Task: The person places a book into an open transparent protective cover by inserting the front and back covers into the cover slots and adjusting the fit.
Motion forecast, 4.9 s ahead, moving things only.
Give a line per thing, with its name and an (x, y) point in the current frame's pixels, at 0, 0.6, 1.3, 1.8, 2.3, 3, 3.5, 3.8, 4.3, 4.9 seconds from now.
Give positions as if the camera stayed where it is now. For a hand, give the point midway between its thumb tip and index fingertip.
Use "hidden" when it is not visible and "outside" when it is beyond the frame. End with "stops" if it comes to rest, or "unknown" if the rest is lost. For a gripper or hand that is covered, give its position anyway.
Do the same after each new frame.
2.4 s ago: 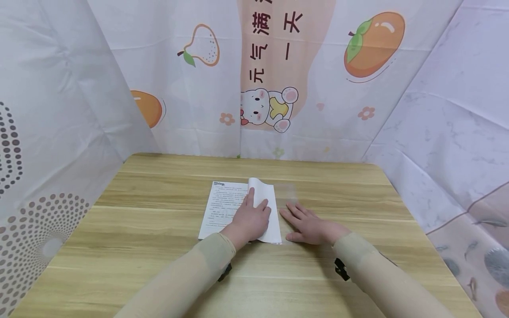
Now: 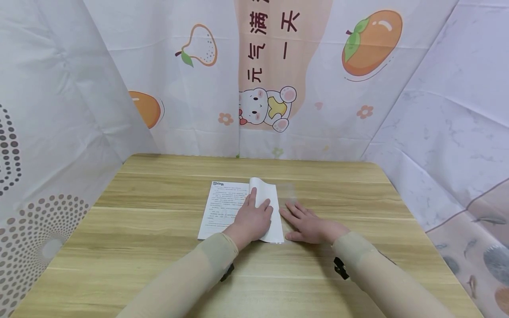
left hand: (274, 215) (275, 215) (273, 212) (269, 208) stops

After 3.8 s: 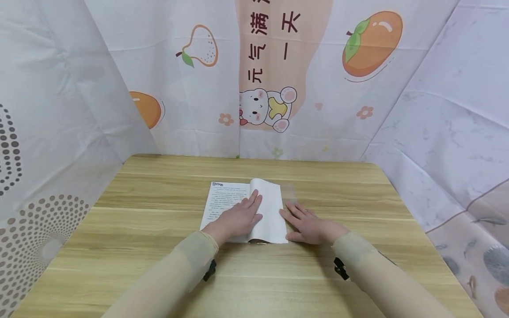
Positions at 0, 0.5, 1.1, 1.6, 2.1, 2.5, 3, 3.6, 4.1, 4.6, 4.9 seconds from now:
left hand: (266, 207) (266, 208) (267, 208) (267, 210) (262, 216) (261, 216) unknown

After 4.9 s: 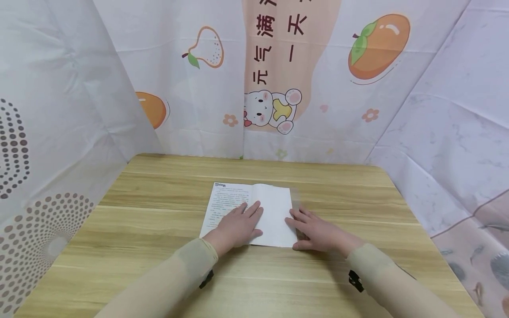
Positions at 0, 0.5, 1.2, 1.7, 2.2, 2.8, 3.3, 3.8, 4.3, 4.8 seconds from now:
transparent book cover: (296, 202) (296, 204) (296, 206) (296, 207) (297, 212) (299, 216) (301, 213) (302, 212) (285, 210) (272, 207)
right hand: (295, 234) (297, 232) (300, 224) (298, 227) (303, 220) (303, 217) (304, 210) (307, 201) (290, 209) (280, 219)

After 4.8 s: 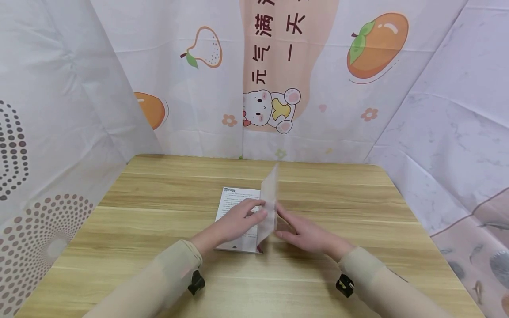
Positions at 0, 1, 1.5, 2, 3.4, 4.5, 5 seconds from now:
transparent book cover: (271, 207) (252, 216) (247, 216) (251, 216) (256, 218) stops
left hand: (271, 207) (250, 195) (236, 201) (237, 208) (243, 218) stops
right hand: (279, 219) (266, 251) (272, 247) (279, 247) (284, 235) (286, 224) (287, 222)

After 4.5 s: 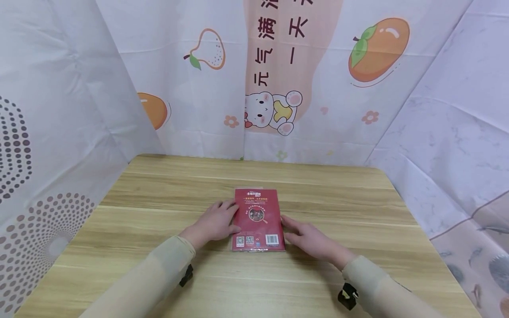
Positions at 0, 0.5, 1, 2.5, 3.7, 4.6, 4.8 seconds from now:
red paperback book: (258, 219) (258, 219) (258, 218) (253, 216) (248, 216) stops
transparent book cover: (258, 219) (258, 219) (258, 218) (253, 216) (248, 216) stops
left hand: (244, 219) (245, 218) (248, 220) (252, 228) (259, 220) (256, 224) (255, 226)
right hand: (286, 225) (288, 224) (289, 222) (283, 214) (269, 214) stops

